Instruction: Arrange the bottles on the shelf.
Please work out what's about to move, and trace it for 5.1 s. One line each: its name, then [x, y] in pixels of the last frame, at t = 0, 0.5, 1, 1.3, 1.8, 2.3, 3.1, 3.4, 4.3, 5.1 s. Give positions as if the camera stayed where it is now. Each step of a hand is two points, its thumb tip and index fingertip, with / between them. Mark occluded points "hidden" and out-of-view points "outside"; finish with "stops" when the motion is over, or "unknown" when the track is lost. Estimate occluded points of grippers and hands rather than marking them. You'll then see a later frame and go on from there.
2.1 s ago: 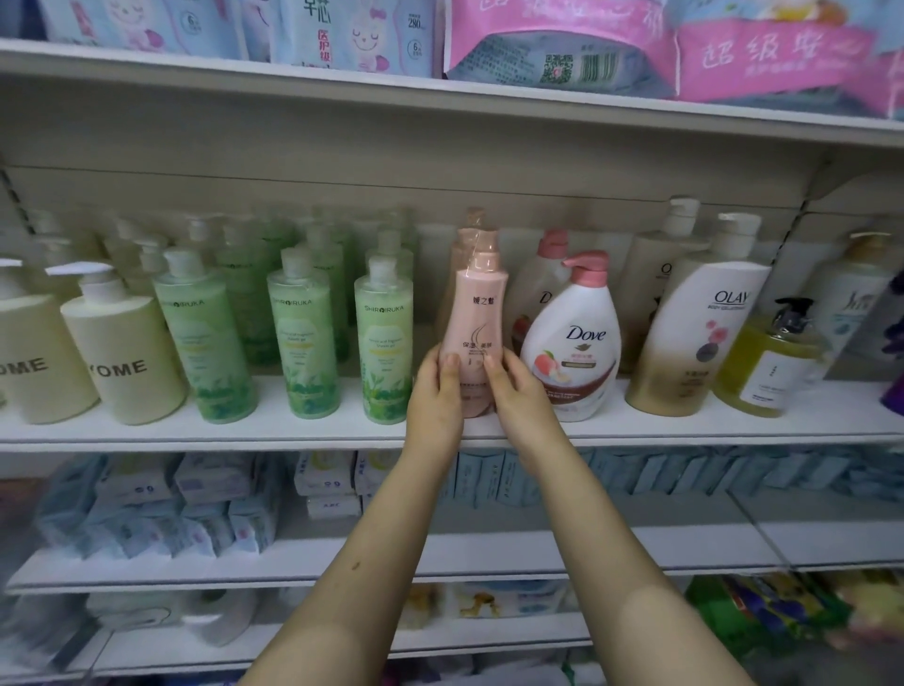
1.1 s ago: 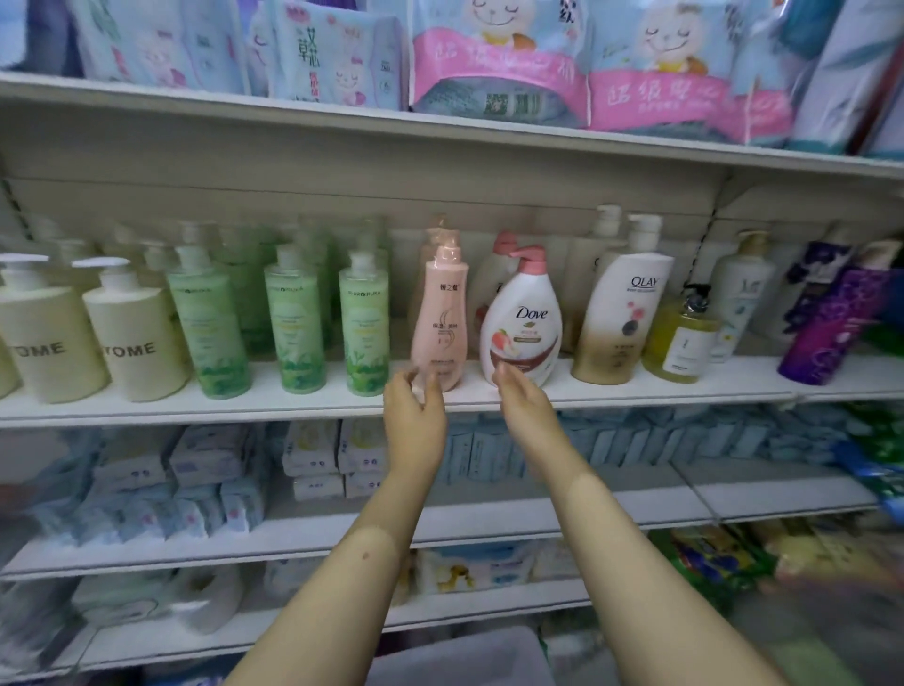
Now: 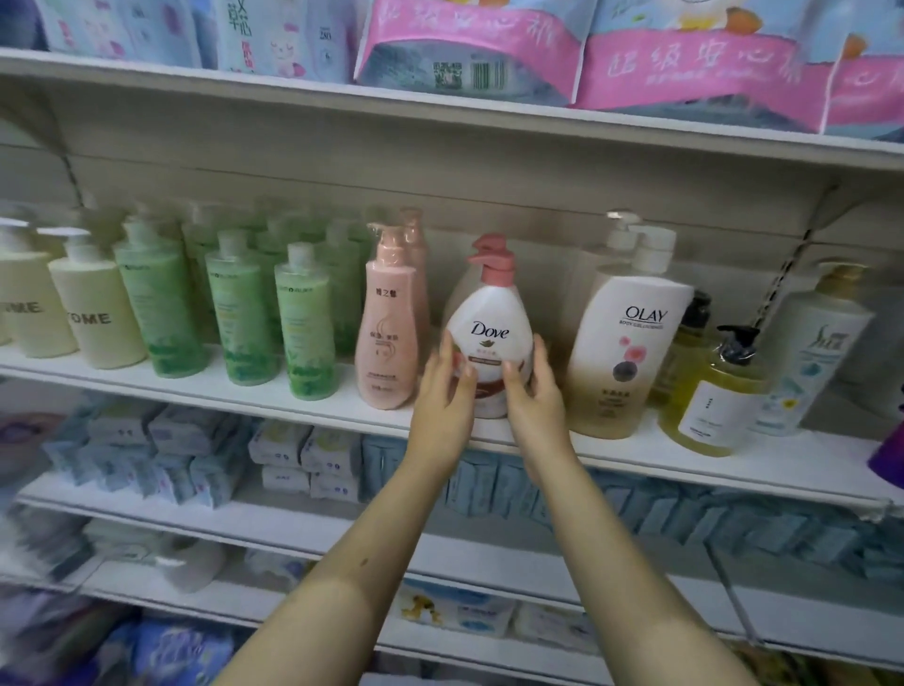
left hand: [473, 360]/[446, 326] [471, 394]/[491, 384] [547, 376]/[541, 356] [588, 346]/[578, 347] [566, 331]/[595, 345] [582, 326]/[589, 343] [574, 361]/[587, 368] [609, 391]/[613, 385] [700, 339]/[695, 357] [686, 350]/[710, 365]
right hand: [501, 357]/[525, 332] [537, 400]/[555, 389] [624, 386]/[650, 378] [624, 365]/[634, 354] [658, 334]/[630, 338] [646, 347]/[629, 341] [650, 368]/[647, 354] [703, 411]/[701, 394] [761, 361]/[730, 354] [749, 363]/[721, 360]

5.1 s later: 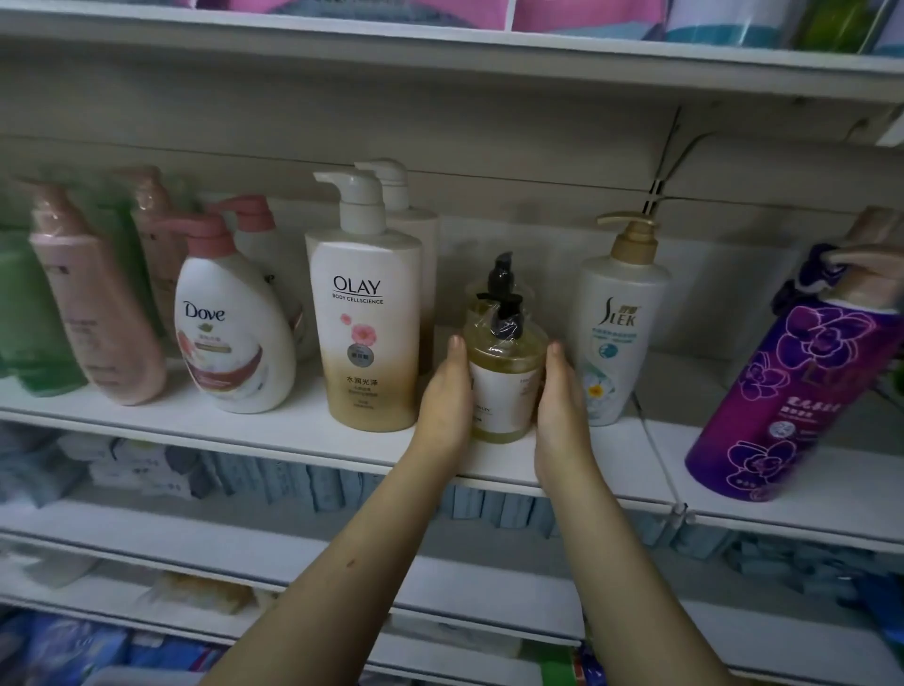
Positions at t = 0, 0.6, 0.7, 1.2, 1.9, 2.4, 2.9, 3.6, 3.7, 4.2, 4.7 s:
yellow bottle with black pump: [503, 380] [497, 390] [497, 390] [492, 397] [496, 391] stops
white Slek bottle with gold pump: [614, 334] [614, 334] [614, 334] [614, 334] [608, 336] [617, 363] [619, 372] [613, 371] stops
left hand: [459, 330]/[501, 346] [459, 341]/[489, 356] [457, 343]/[483, 359] [457, 404]/[472, 396] [508, 396]/[472, 355] [499, 395]/[480, 355] [497, 410]/[458, 363] [493, 445]/[472, 412] [508, 451]/[488, 419] [631, 432]/[568, 368] [620, 417]/[594, 380]
right hand: [544, 343]/[525, 339] [546, 353]/[510, 365] [550, 351]/[511, 359] [610, 397]/[583, 393] [591, 359]/[625, 326] [608, 392]/[621, 354] [602, 397]/[622, 360] [629, 439]/[652, 403] [646, 448]/[664, 417] [802, 465]/[828, 459] [755, 468]/[796, 403]

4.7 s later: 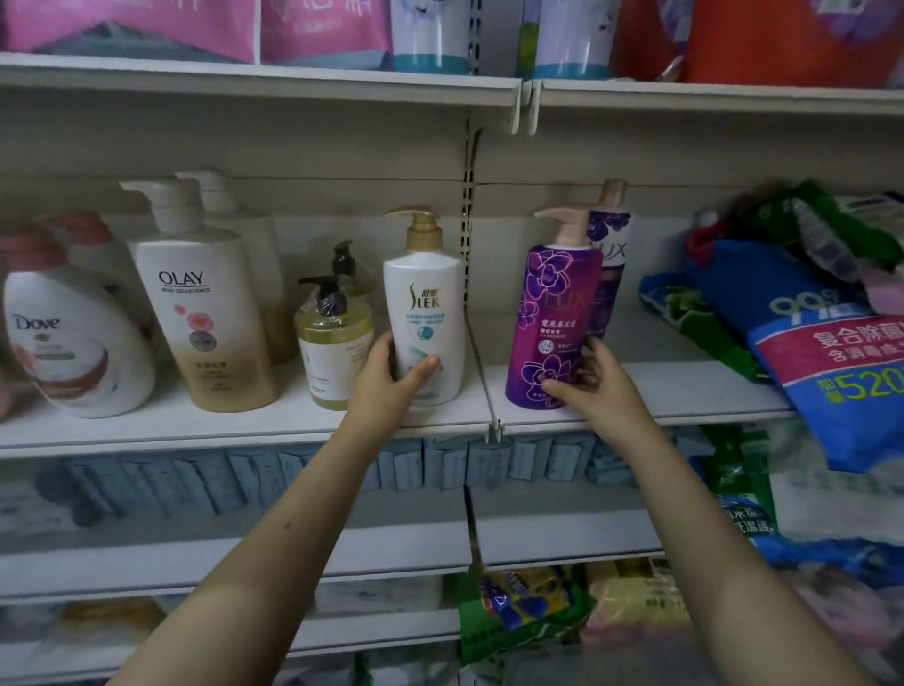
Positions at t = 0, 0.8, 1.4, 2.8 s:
white and purple Lux bottle: [606, 269] [606, 269] [601, 269] [632, 313]
right hand: [539, 381]/[569, 330] [578, 338]/[595, 318] [589, 284]/[605, 270] [631, 328]/[635, 306]

